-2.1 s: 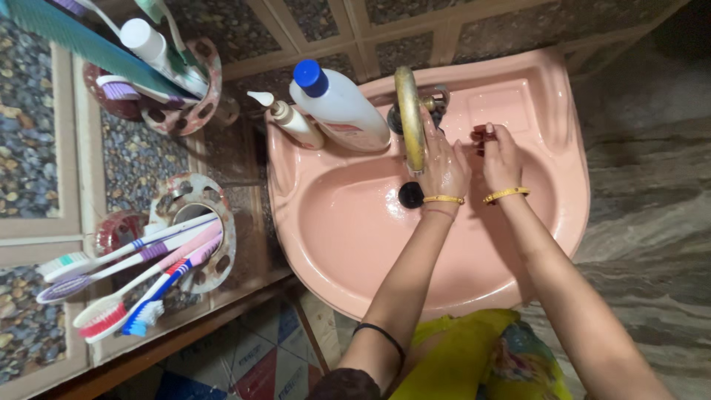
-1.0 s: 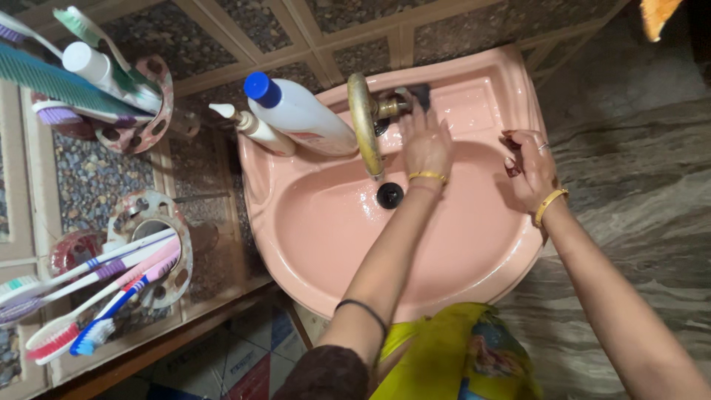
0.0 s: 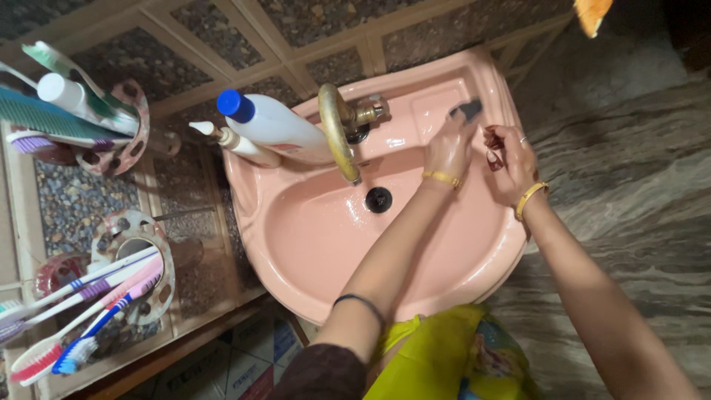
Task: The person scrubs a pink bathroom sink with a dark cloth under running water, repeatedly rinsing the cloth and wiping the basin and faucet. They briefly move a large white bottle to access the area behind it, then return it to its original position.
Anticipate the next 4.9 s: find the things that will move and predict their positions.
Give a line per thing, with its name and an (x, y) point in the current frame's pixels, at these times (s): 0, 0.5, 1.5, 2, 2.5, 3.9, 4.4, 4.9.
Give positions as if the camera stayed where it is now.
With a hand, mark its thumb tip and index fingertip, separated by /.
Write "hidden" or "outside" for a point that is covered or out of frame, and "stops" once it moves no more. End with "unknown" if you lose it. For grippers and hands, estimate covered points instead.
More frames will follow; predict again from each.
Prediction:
dark grey cloth: (468, 111) (459, 91) (463, 184) (453, 221) (389, 225) (356, 207) (369, 204) (376, 200)
metal faucet handle: (379, 108) (379, 108) (379, 108) (379, 108) (384, 132) (378, 136) (376, 136) (373, 122)
left hand: (465, 137)/(482, 116) (451, 112)/(463, 90) (442, 181)/(433, 180) (442, 237)/(433, 230) (374, 203)/(386, 194) (338, 191)/(349, 182) (337, 188)/(355, 180) (348, 181)/(357, 176)
right hand: (492, 150)/(492, 129) (494, 149)/(489, 128) (478, 165)/(471, 162) (477, 195)/(478, 190) (377, 156)/(384, 120) (355, 200)/(348, 196) (384, 166)/(373, 146) (375, 123)/(381, 113)

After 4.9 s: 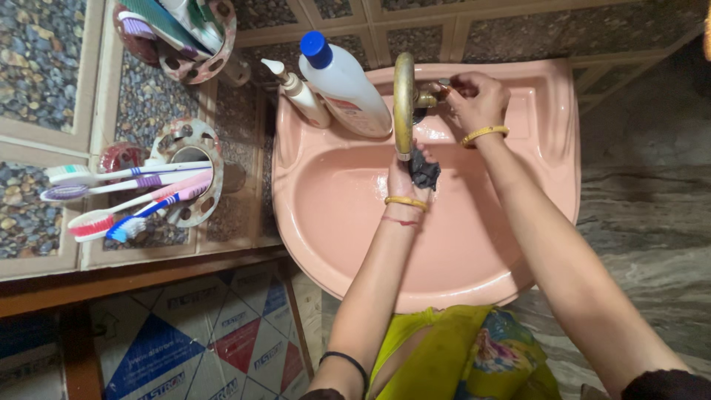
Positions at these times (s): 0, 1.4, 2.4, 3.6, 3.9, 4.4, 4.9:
dark grey cloth: (423, 170) (431, 64) (436, 143) (474, 101) (488, 95) (537, 135) (478, 91)
left hand: (402, 143)/(413, 140) (437, 174)/(439, 176) (420, 150)/(416, 153) (490, 119)/(457, 91) (501, 109)/(480, 80) (525, 153)/(544, 139) (484, 112)/(469, 88)
right hand: (451, 90)/(459, 82) (432, 30)/(431, 45) (441, 140)/(444, 142) (543, 113)/(547, 96) (572, 108)/(574, 96) stops

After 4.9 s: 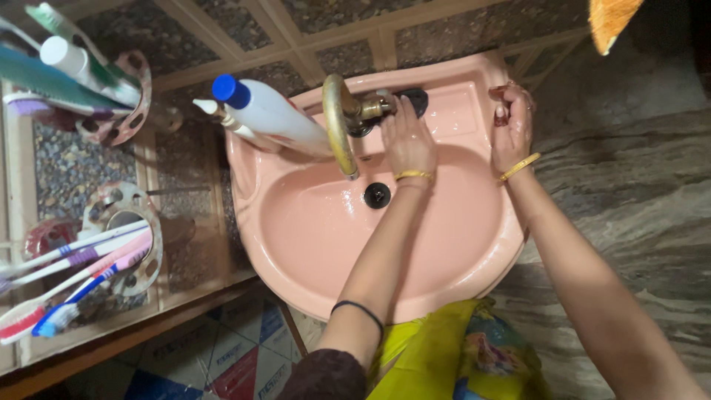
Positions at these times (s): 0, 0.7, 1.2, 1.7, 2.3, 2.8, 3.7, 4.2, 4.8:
dark grey cloth: (411, 103) (404, 97) (451, 85) (462, 77) (475, 66) (402, 104) (382, 186) (378, 191) (344, 194)
metal faucet handle: (386, 103) (386, 103) (386, 103) (386, 103) (386, 103) (386, 103) (382, 109) (375, 121) (375, 121)
left hand: (421, 123)/(402, 101) (418, 127)/(411, 107) (446, 93)/(437, 81) (400, 27)/(358, 57) (508, 91)/(514, 66) (435, 122)/(428, 94) (360, 173)/(374, 164) (365, 167)/(370, 167) (338, 191)/(336, 185)
right hand: (499, 110)/(496, 93) (491, 106)/(496, 89) (492, 105)/(496, 86) (496, 102)/(502, 84) (503, 103)/(525, 74) (516, 105)/(524, 86) (389, 117)/(388, 91) (384, 172)/(369, 173) (356, 174)/(340, 173)

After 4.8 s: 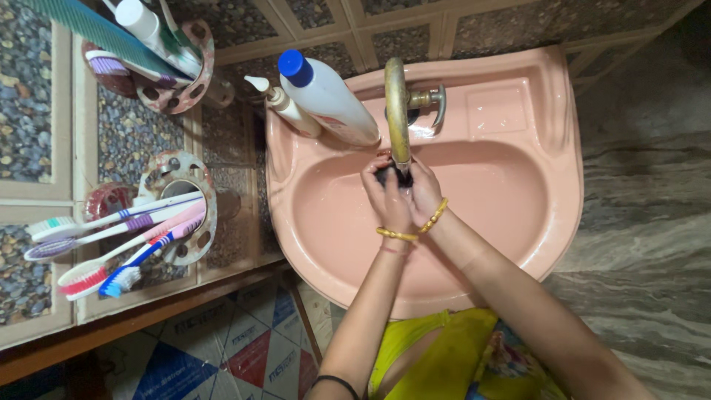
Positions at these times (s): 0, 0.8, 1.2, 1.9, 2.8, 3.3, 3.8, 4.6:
dark grey cloth: (393, 177) (498, 92) (470, 123) (396, 180) (477, 87) (416, 159) (421, 172) (482, 92)
left hand: (389, 172)/(387, 166) (449, 160)/(455, 148) (399, 170)/(407, 164) (368, 172)/(376, 156) (402, 162)/(414, 157) (395, 139)/(414, 135) (407, 144)/(419, 152) (480, 161)/(472, 141)
right hand: (407, 158)/(390, 155) (503, 46)/(499, 73) (480, 86)/(468, 109) (401, 154)/(396, 165) (482, 44)/(481, 65) (444, 141)/(432, 119) (439, 91)/(451, 78) (482, 38)/(484, 65)

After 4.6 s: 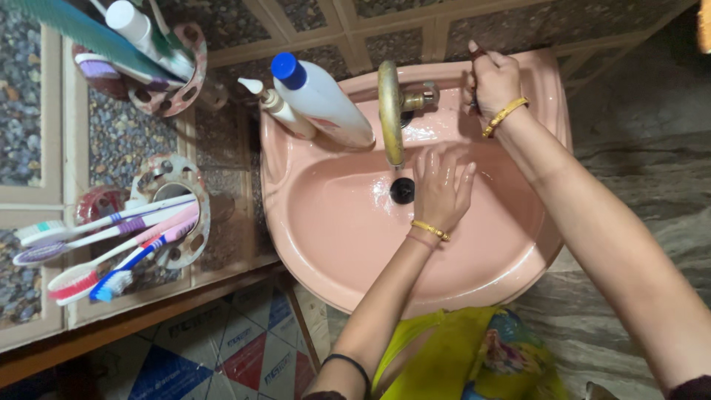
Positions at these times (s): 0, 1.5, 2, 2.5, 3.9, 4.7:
dark grey cloth: (475, 98) (450, 180) (439, 132) (466, 106) (530, 87) (566, 121)
left hand: (473, 167)/(465, 148) (434, 166)/(435, 171) (450, 147)/(435, 122) (492, 107)/(460, 86) (520, 95)/(530, 82) (562, 133)/(569, 125)
right hand: (474, 45)/(476, 71) (467, 148)/(461, 151) (555, 109)/(566, 94) (575, 112)/(573, 95) (581, 110)/(575, 92) (593, 110)/(581, 94)

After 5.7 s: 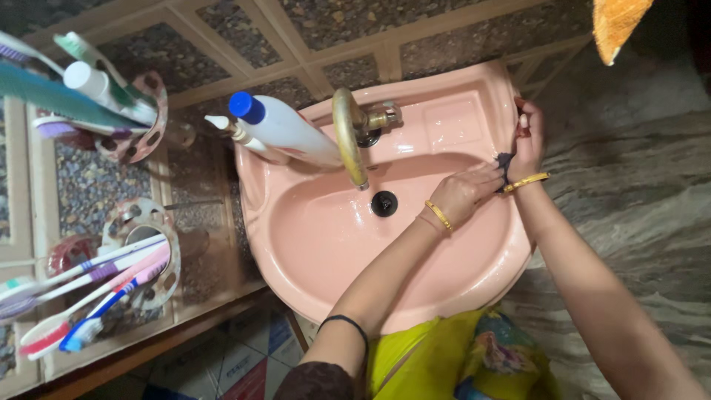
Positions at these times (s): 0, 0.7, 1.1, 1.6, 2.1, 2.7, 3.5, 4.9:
dark grey cloth: (503, 168) (384, 194) (401, 177) (401, 135) (487, 129) (482, 116) (431, 138) (384, 205)
left hand: (486, 191)/(500, 180) (366, 158)/(378, 170) (395, 140)/(403, 164) (401, 150)/(396, 128) (481, 152)/(490, 133) (476, 132)/(485, 111) (432, 131)/(433, 126) (368, 176)/(375, 184)
right hand: (525, 124)/(519, 103) (432, 128)/(432, 115) (445, 142)/(441, 139) (507, 128)/(518, 112) (510, 115)/(521, 93) (510, 118)/(520, 93) (508, 123)/(520, 97) (389, 157)/(381, 143)

